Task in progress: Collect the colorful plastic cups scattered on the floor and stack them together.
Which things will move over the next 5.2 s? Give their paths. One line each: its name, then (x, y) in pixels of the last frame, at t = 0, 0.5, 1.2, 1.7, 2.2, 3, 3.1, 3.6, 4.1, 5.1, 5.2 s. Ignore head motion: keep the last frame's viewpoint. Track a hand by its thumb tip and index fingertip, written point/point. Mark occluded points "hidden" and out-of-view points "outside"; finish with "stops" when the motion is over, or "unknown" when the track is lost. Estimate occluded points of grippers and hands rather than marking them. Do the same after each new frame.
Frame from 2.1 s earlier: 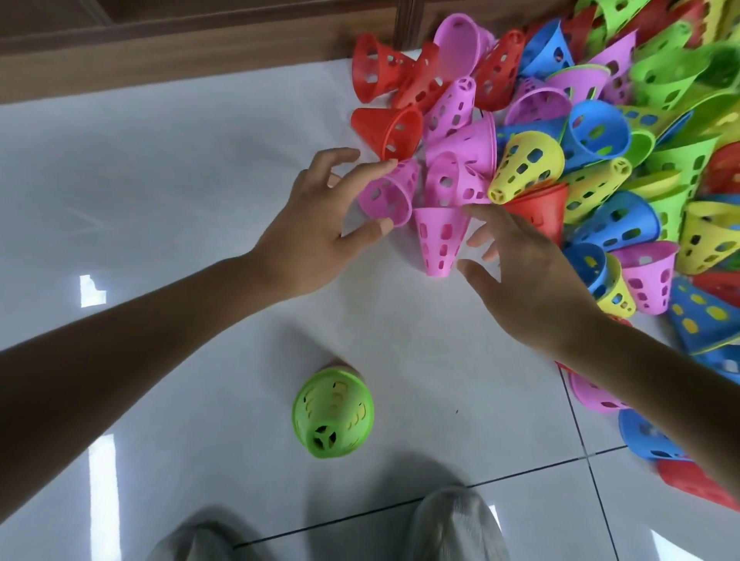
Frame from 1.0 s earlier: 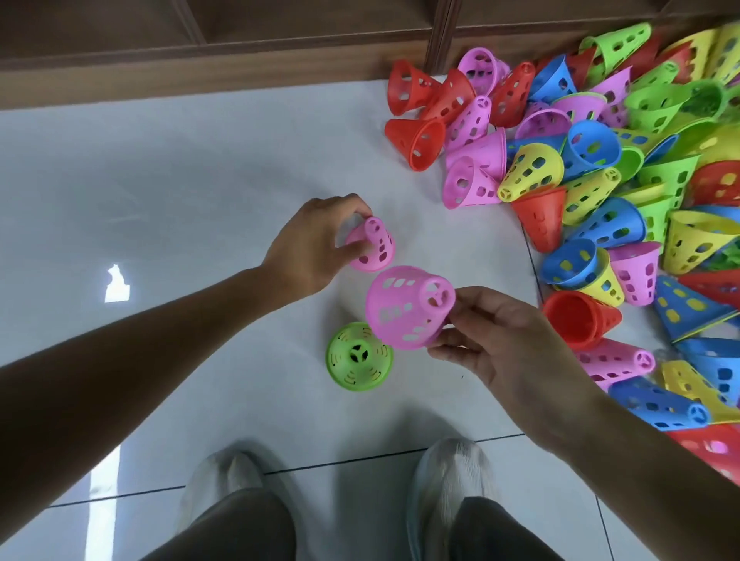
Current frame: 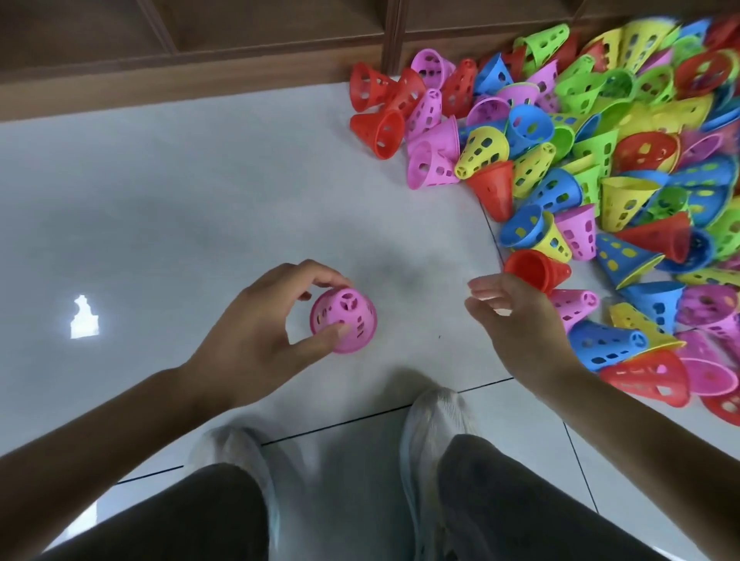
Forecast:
stack of nested plastic cups: (346, 335) (346, 335) (346, 335) (346, 335) (346, 335) (346, 335) (346, 335) (346, 335) (348, 337) (402, 269) (400, 257)
red perforated cup: (535, 271) (530, 273) (607, 295) (596, 306) (483, 268) (356, 286) (347, 305) (352, 342) hidden hidden hidden
yellow cup with blue cup nested inside: (542, 235) (542, 235) (542, 235) (537, 244) (428, 216) (337, 208) (337, 224) (343, 308) (352, 314) (414, 240) (413, 226)
left hand: (347, 331)/(349, 288) (357, 275)/(365, 255) (541, 269)/(547, 247) (527, 276)/(529, 246) (424, 203)/(427, 192) (284, 197)/(304, 186) (283, 211)/(305, 199) (303, 293)/(315, 288) (323, 300)/(336, 299) (256, 62)/(262, 64) (255, 46)/(261, 48)
right hand: (471, 299)/(468, 286) (537, 292)/(537, 275) (593, 338)/(621, 293) (634, 326)/(610, 332) (520, 285)/(501, 304) (388, 301)/(367, 334) (383, 308)/(367, 338) (362, 345)/(380, 297) (340, 346)/(355, 287) (404, 273)/(428, 234) (402, 258)/(425, 219)

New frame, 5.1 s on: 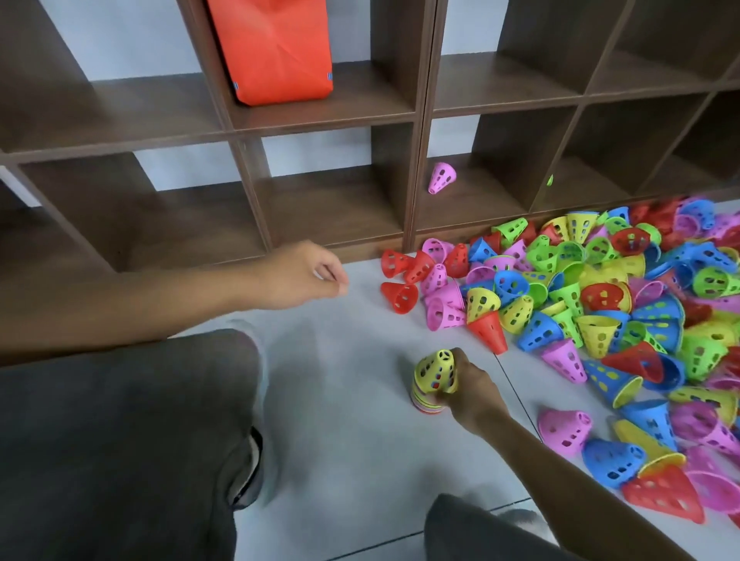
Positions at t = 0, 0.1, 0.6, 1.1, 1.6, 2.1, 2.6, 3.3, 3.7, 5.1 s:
stack of nested plastic cups: (429, 394) (426, 385) (414, 359) (399, 339) stops
yellow cup with blue cup nested inside: (436, 371) (433, 360) (420, 335) (407, 321) (408, 323) (408, 323) (408, 323) hidden hidden hidden
red perforated cup: (400, 296) (400, 296) (400, 296) (400, 296) (400, 296) (398, 291) (407, 255) (405, 314) (393, 316) hidden
pink perforated cup: (444, 316) (444, 316) (444, 316) (444, 316) (444, 316) (448, 320) (465, 300) (442, 303) (414, 323) (408, 341)
left hand: (347, 287)/(349, 287) (345, 277)/(347, 277) (336, 272)/(338, 272) (373, 266)/(375, 263) (388, 299)/(416, 277) (392, 293)/(391, 283) (383, 250)/(382, 268) (390, 308)/(387, 316) (390, 291)/(379, 304) (395, 243)/(396, 240)
right hand: (430, 397)/(445, 367) (428, 385)/(442, 355) (412, 353)/(430, 320) (392, 335)/(413, 310) (439, 322)/(431, 302) (471, 331)/(455, 302) (476, 309)/(472, 296) (451, 307)/(431, 319) (429, 323)/(413, 334) (455, 311)/(454, 301)

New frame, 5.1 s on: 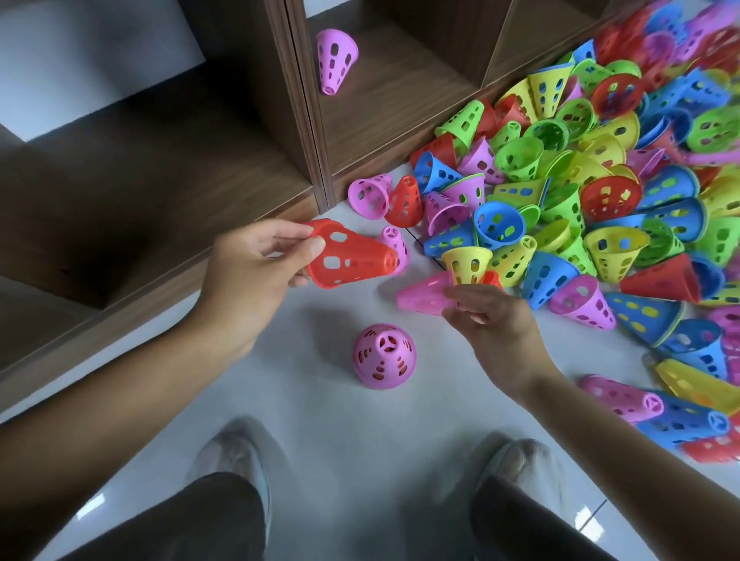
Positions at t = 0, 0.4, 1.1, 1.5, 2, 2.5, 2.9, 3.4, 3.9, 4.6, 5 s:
red perforated cup: (349, 254) (384, 327) (362, 369) hidden hidden hidden hidden hidden hidden hidden hidden
pink perforated cup: (428, 295) (468, 289) (393, 353) (387, 361) (387, 361) (387, 361) (387, 361) hidden hidden hidden hidden
red perforated cup: (313, 242) (313, 242) (313, 242) (348, 250) (330, 252) (341, 263) (381, 330) (383, 354) (360, 376) hidden hidden
blue cup with green cup nested inside: (450, 239) (450, 239) (450, 239) (450, 239) (450, 239) (448, 241) (435, 249) (438, 268) (390, 349) (377, 362) (377, 362)
left hand: (315, 241)/(315, 235) (342, 330)/(350, 319) (327, 317)/(331, 318) (350, 254)/(346, 232) (313, 260)/(323, 252) (297, 251)/(300, 242) (336, 317)/(354, 297) (345, 348)/(351, 340) (342, 282)/(344, 281) (390, 261)/(388, 217) (392, 252)/(387, 237)
right hand: (447, 311)/(441, 294) (505, 302)/(508, 285) (435, 350)/(432, 334) (437, 327)/(431, 314) (452, 261)/(462, 239) (453, 249)/(456, 232) (460, 245)/(454, 230) (475, 294)/(469, 265) (429, 349)/(425, 331) (495, 308)/(494, 259) (485, 294)/(485, 257)

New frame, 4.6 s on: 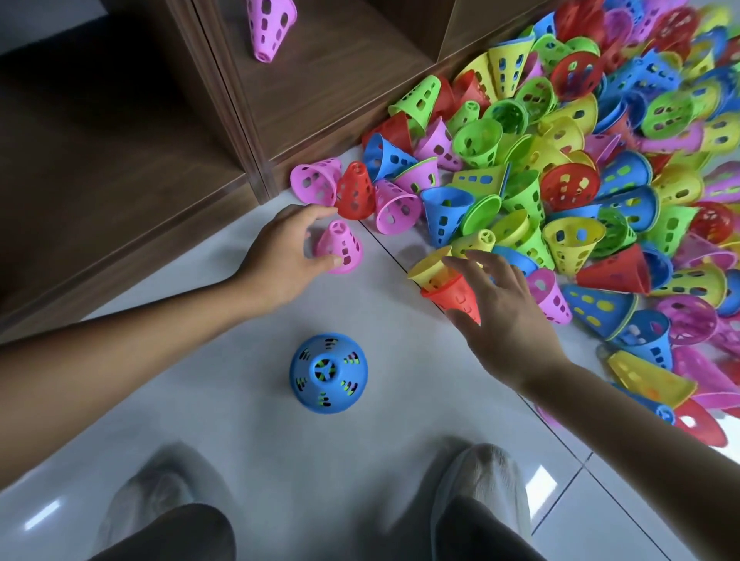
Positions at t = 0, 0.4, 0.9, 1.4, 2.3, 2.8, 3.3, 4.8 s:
pink perforated cup: (339, 248) (340, 259) (346, 273) (334, 375) (313, 406) hidden hidden hidden
red cup with yellow cup nested inside: (454, 296) (446, 293) (443, 327) (448, 329) (345, 348) (328, 375) stops
pink perforated cup: (316, 182) (316, 182) (316, 182) (316, 182) (316, 182) (316, 182) (320, 178) (312, 240)
yellow cup with green cup nested inside: (473, 244) (473, 244) (473, 244) (473, 244) (473, 244) (473, 244) (473, 244) (471, 264)
left hand: (338, 260)/(334, 210) (340, 251)/(333, 234) (337, 232)/(337, 224) (342, 356)/(344, 327) (255, 352)/(260, 328) (298, 271)/(306, 258) (343, 215)/(349, 176) (265, 235)/(263, 224)
right hand: (451, 311)/(450, 258) (441, 294)/(441, 254) (452, 313)/(453, 302) (488, 323)/(485, 335) (398, 353)/(373, 364) (391, 368)/(382, 377) (489, 271)/(487, 262) (458, 276)/(491, 242)

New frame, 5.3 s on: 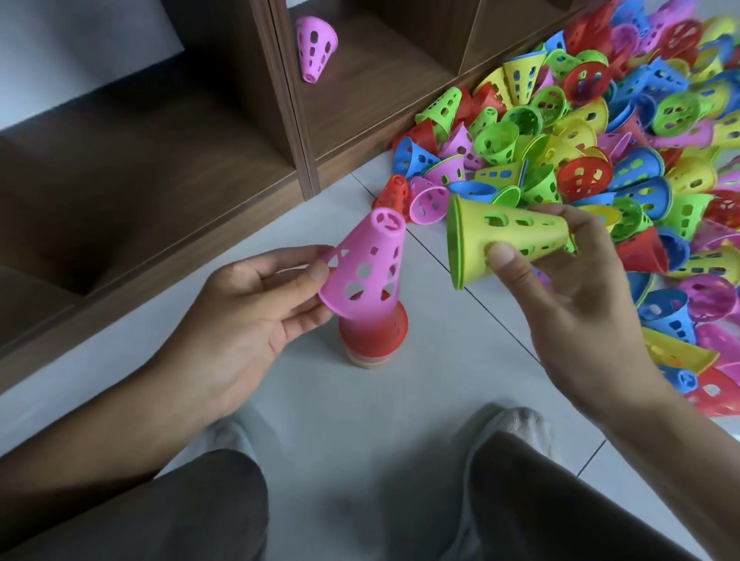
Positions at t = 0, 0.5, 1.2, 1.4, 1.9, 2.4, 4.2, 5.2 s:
stack of nested plastic cups: (370, 356) (370, 356) (416, 374) (447, 367) (491, 355) stops
pink perforated cup: (365, 268) (359, 358) hidden hidden hidden hidden hidden hidden
yellow cup with green cup nested inside: (503, 239) (379, 314) (432, 330) (468, 324) (509, 331) (509, 331) (509, 331) hidden
green cup with yellow cup nested inside: (543, 224) (543, 224) (543, 224) (543, 224) (543, 224) (543, 224) (523, 297) hidden
blue cup with yellow cup nested inside: (618, 288) (618, 288) (618, 288) (618, 288) (618, 288) (618, 288) (728, 256) (515, 323)
left hand: (320, 274)/(336, 255) (302, 282)/(341, 304) (384, 295)/(418, 321) (424, 289)/(451, 314) (479, 279)/(471, 293) (541, 252)/(548, 238) (505, 292)/(512, 274) (485, 227)/(489, 218)
right hand: (497, 248)/(524, 216) (376, 342)/(377, 270) (424, 369)/(440, 312) (458, 359)/(478, 303) (527, 370)/(555, 299) (624, 326)/(639, 285) outside/(727, 280) (590, 356)/(591, 337)

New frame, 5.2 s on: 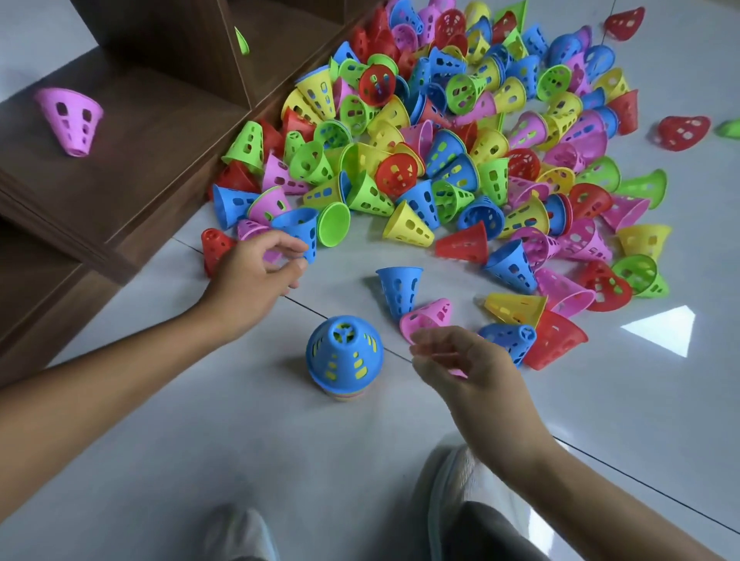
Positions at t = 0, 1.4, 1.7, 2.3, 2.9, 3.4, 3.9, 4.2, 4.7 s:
blue perforated cup: (298, 229) (332, 231) (348, 329) (330, 399) hidden hidden hidden hidden hidden
pink perforated cup: (564, 293) (502, 299) (505, 256) (349, 330) (346, 349) stops
left hand: (301, 260)/(303, 249) (278, 207)/(280, 212) (300, 330)/(299, 329) (199, 360)/(212, 355) (331, 192)/(291, 203) (259, 241)/(242, 236) (334, 244)/(323, 196) (347, 219)/(321, 190) (336, 195)/(317, 204)
right hand: (419, 360)/(412, 343) (502, 323)/(529, 298) (511, 302)/(561, 263) (346, 363)/(357, 300) (503, 334)/(495, 256) (528, 296)/(521, 237) (498, 256)/(487, 226) (433, 248)/(429, 206) (414, 231)/(390, 204)

